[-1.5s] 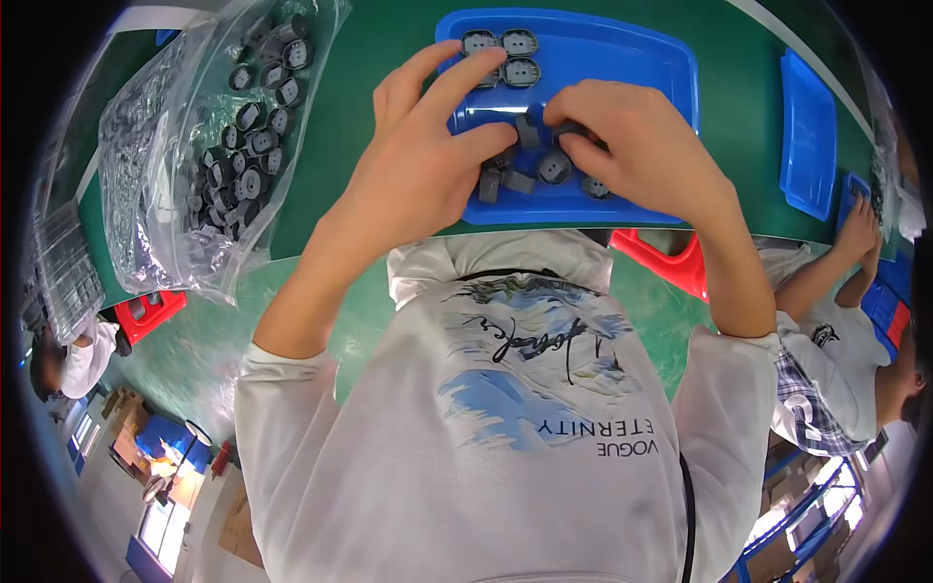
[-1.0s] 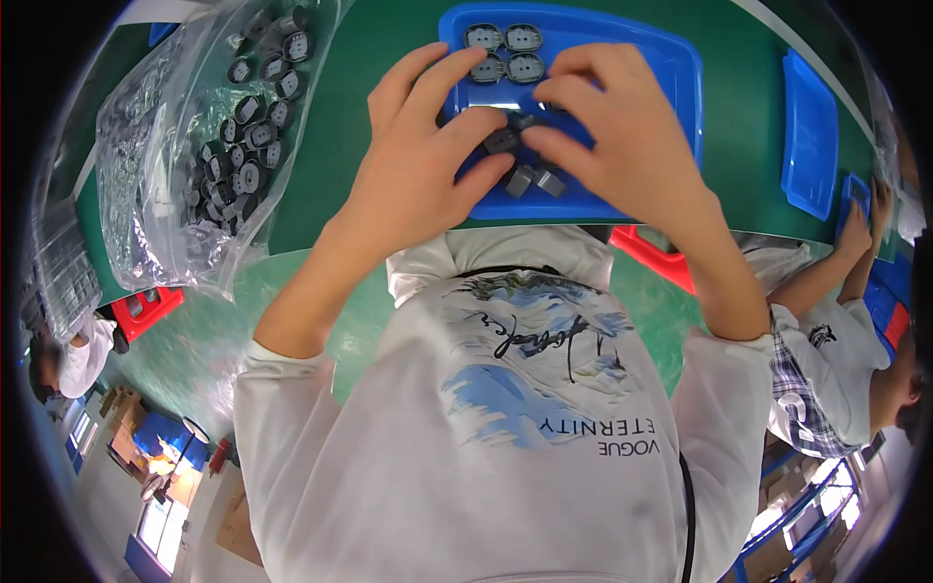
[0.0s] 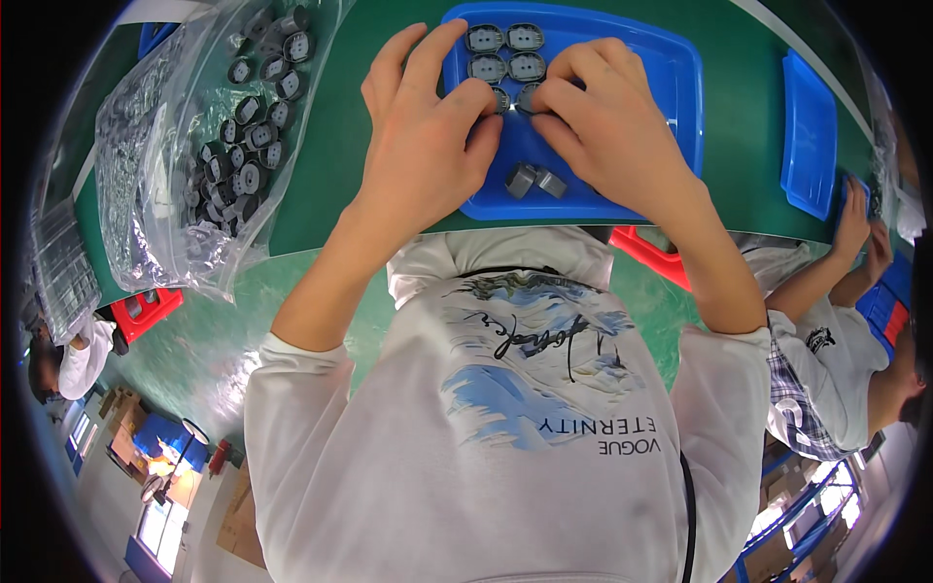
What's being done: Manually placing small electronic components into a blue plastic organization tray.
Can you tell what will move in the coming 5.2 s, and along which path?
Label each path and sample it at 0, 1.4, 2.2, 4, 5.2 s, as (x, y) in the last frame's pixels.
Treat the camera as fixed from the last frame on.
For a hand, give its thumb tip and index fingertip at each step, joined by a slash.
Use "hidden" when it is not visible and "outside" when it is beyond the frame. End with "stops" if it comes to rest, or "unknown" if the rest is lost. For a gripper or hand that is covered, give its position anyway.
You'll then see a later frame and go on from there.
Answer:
gray oval plastic component: (520, 181) hidden (495, 135) stops
gray oval plastic component: (551, 184) (563, 173) (535, 138) stops
gray oval plastic component: hidden hidden hidden (556, 162) (497, 171)
gray oval plastic component: hidden hidden hidden (606, 179) (546, 173)
left hand: (485, 119)/(484, 110) (502, 181)/(499, 172) (482, 152)/(483, 145) (526, 204)/(530, 197) (493, 228)/(498, 186)
right hand: (544, 123)/(543, 104) (566, 180)/(586, 165) (537, 162)/(546, 133) (613, 117)/(606, 92) (567, 188)/(559, 174)

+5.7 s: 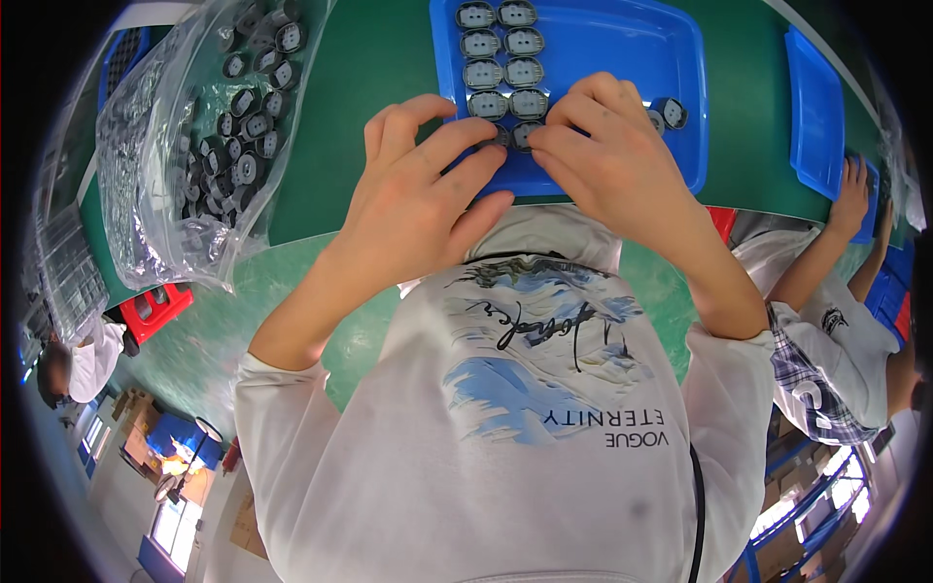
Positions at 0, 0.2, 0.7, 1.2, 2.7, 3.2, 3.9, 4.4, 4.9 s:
gray oval plastic component: hidden hidden (592, 153) hidden (572, 16) (582, 11) stops
gray oval plastic component: hidden hidden hidden (627, 57) (593, 19) hidden hidden hidden hidden
left hand: (492, 200)/(495, 160) (498, 195)/(504, 157) (524, 152)/(536, 143) (576, 143)/(592, 130) (548, 25)/(551, 15) (621, 104)/(630, 86) (599, 54)/(613, 36) (626, 60)/(631, 49) (650, 58)/(643, 42)
right hand: (548, 155)/(542, 142) (574, 146)/(569, 123) (615, 125)/(612, 89) (623, 45)/(624, 38) (611, 40)/(604, 28) (668, 108)/(661, 77) (618, 109)/(634, 82) (684, 71)/(696, 58) (622, 126)/(638, 103)

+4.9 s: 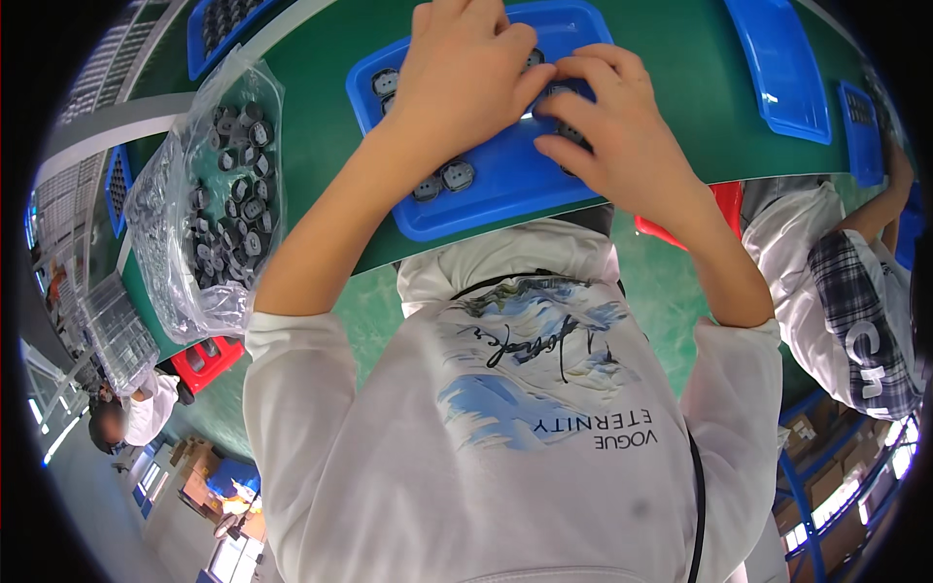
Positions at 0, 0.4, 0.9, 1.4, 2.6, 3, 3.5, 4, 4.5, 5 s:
gray oval plastic component: (571, 93) (571, 93) (536, 51) (551, 48) (526, 38) stops
gray oval plastic component: hidden hidden (639, 138) (638, 70) (583, 41) (574, 45) (569, 33) (556, 35) stops
gray oval plastic component: (572, 159) (572, 159) (572, 159) (572, 159) (572, 159) (572, 159) (572, 159) (572, 159) (553, 154) (525, 123)
gray oval plastic component: hidden hidden hidden (592, 103) (592, 103) (592, 103) (592, 103) (592, 103) (568, 97) (560, 82)
left hand: (548, 64)/(535, 51) (509, 129)/(515, 112) (535, 66)/(532, 55) (544, 54)/(539, 37) (475, 50)/(468, 31) (391, 114)/(381, 100) (348, 144)/(348, 140) (373, 149)/(365, 142) (542, 147)/(542, 132) (532, 123)/(537, 105)
right hand: (553, 138)/(560, 110) (568, 133)/(593, 112) (613, 134)/(615, 114) (588, 64)/(610, 70) (592, 33)/(607, 23) (596, 58)/(592, 38) (582, 45)/(576, 37) (598, 66)/(611, 55) (587, 108)/(579, 96) (595, 93)/(588, 81)

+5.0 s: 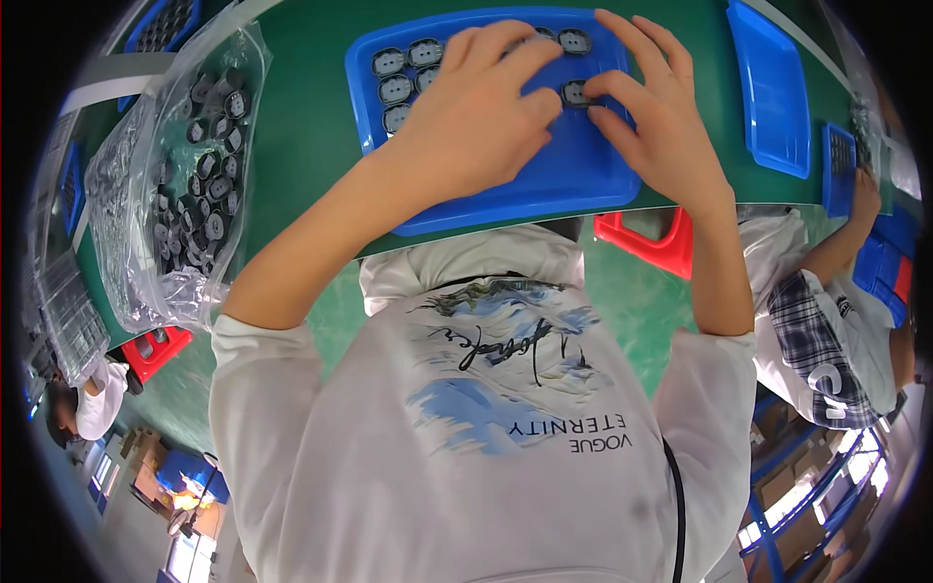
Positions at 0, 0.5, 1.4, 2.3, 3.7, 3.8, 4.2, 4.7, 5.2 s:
gray oval plastic component: (529, 128) (503, 89) (494, 74) hidden hidden hidden hidden (474, 82) (474, 82)
gray oval plastic component: (577, 93) (563, 80) (522, 72) hidden hidden hidden hidden (510, 78) (510, 78)
gray oval plastic component: hidden hidden hidden hidden hidden hidden hidden (674, 97) (638, 125)
left hand: (531, 128)/(540, 111) (507, 96)/(504, 77) (482, 89)/(484, 74) (261, 94)/(241, 76) (503, 111)/(473, 96) (516, 133)/(480, 103) (556, 223)/(543, 97) (320, 137)/(306, 103) (328, 146)/(324, 105)
right hand: (602, 108)/(599, 95) (565, 89)/(566, 76) (537, 86)/(531, 71) (637, 90)/(627, 59) (533, 88)/(472, 61) (522, 111)/(467, 81) (518, 176)/(490, 106) (662, 94)/(670, 76) (644, 124)/(615, 90)

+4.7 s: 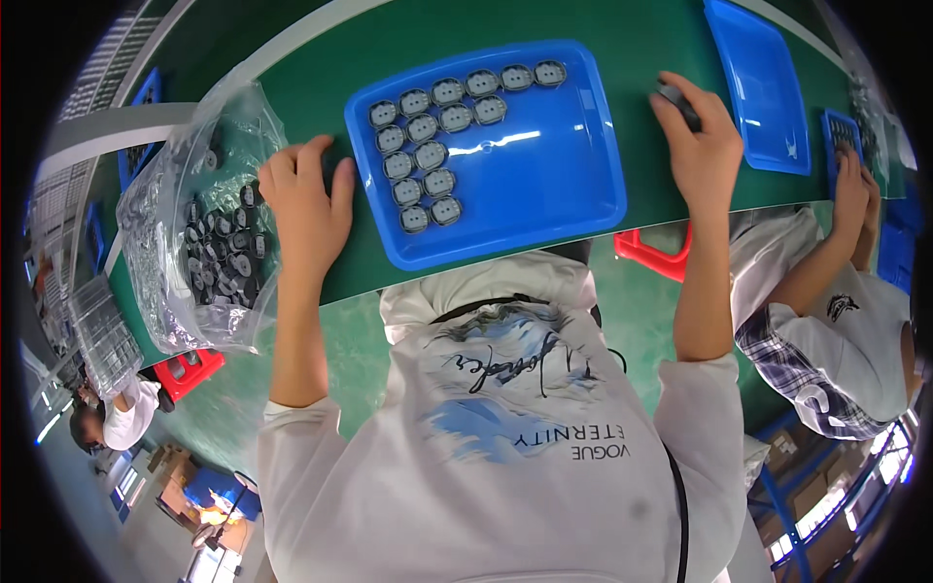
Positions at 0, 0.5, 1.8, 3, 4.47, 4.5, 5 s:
gray oval plastic component: hidden (349, 167) (500, 157) (485, 137) hidden hidden hidden
gray oval plastic component: (672, 98) (631, 132) (555, 154) (531, 141) hidden hidden hidden
left hand: (339, 164)/(323, 134) (345, 174)/(337, 138) (496, 179)/(502, 151) (476, 153)/(481, 142) (586, 222)/(559, 166) (593, 210)/(568, 159) (598, 169)/(566, 127)
right hand: (659, 97)/(667, 77) (639, 131)/(605, 100) (577, 160)/(569, 140) (545, 154)/(550, 142) (571, 152)/(554, 152) (608, 151)/(570, 142) (648, 132)/(622, 89)

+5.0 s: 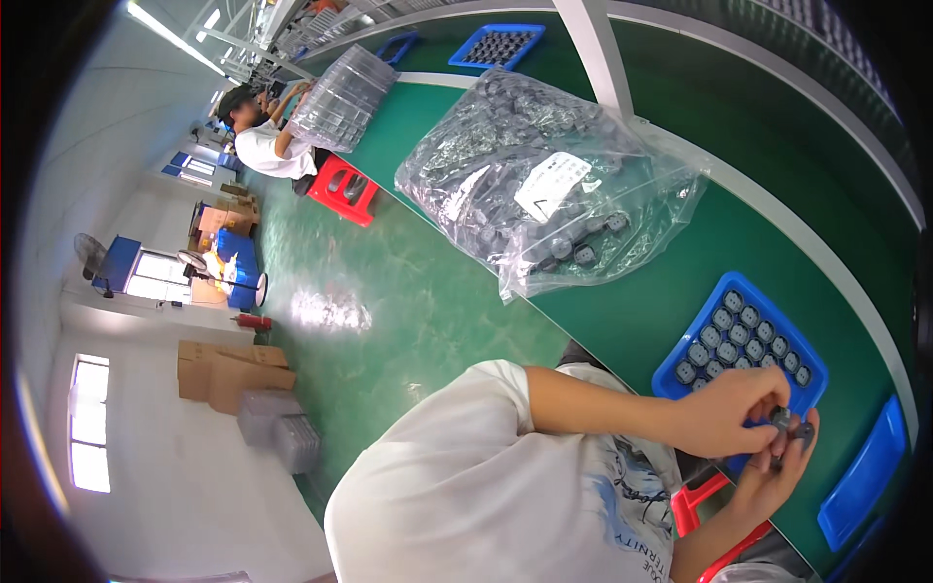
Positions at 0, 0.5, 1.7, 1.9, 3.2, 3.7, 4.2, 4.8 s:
gray oval plastic component: hidden (838, 488) hidden hidden (736, 525) (759, 411) (758, 402) (762, 403)
gray oval plastic component: hidden (808, 508) hidden hidden hidden hidden hidden (824, 454)
left hand: (769, 441)/(780, 407) (735, 374)/(762, 365) (735, 347)/(743, 343) (739, 337)/(748, 331) (744, 384)/(746, 381) (736, 389)/(743, 388) stops
right hand: (796, 447)/(806, 412) (834, 512)/(852, 467) (737, 512)/(751, 503) (620, 478)/(640, 475) (724, 523)/(751, 500) (752, 424)/(766, 404) (750, 415)/(761, 414) (817, 447)/(831, 431)

